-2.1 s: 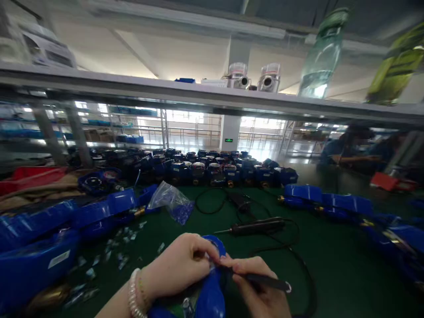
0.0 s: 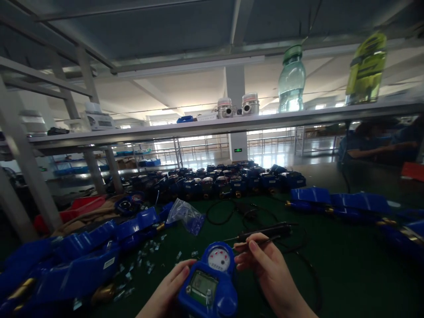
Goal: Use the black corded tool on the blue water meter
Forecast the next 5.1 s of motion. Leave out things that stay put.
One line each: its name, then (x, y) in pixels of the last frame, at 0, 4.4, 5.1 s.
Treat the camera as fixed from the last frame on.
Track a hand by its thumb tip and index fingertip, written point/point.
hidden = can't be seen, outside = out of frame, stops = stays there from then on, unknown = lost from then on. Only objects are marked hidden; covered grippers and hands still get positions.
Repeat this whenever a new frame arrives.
blue water meter: (209, 281) (236, 280) (236, 280)
black tweezers: (258, 243) (300, 241) (300, 244)
left hand: (190, 266)/(199, 262) (177, 224)/(179, 226) (188, 198)/(187, 204)
right hand: (251, 239)/(248, 242) (287, 232)/(289, 235) (286, 234)/(286, 237)

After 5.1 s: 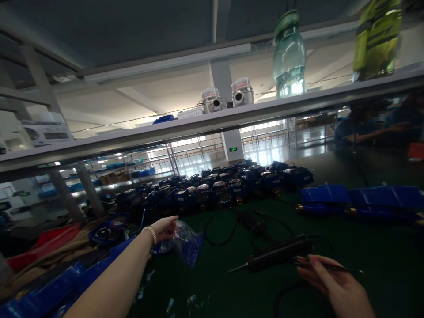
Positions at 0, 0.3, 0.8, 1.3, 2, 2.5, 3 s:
black tweezers: (329, 266) (327, 267) (321, 265) (307, 268) (282, 277) stops
left hand: (179, 215)/(180, 223) (187, 213)/(186, 225) (188, 213)/(189, 224) (181, 212)/(178, 210) outside unknown
right hand: (311, 257)/(308, 256) (309, 258)/(306, 257) (306, 257)/(303, 257) (298, 259)/(293, 267) (305, 273)/(306, 280) (310, 280)/(307, 286) (295, 245)/(302, 252)

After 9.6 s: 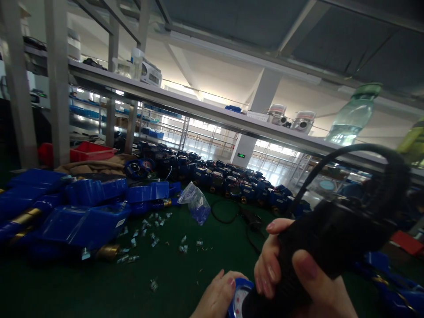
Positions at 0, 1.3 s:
blue water meter: (241, 302) (232, 306)
black corded electric screwdriver: (315, 254) (282, 269)
left hand: (237, 276)/(250, 287) (232, 276)/(245, 301)
right hand: (298, 249)/(274, 229) (261, 270)/(252, 263)

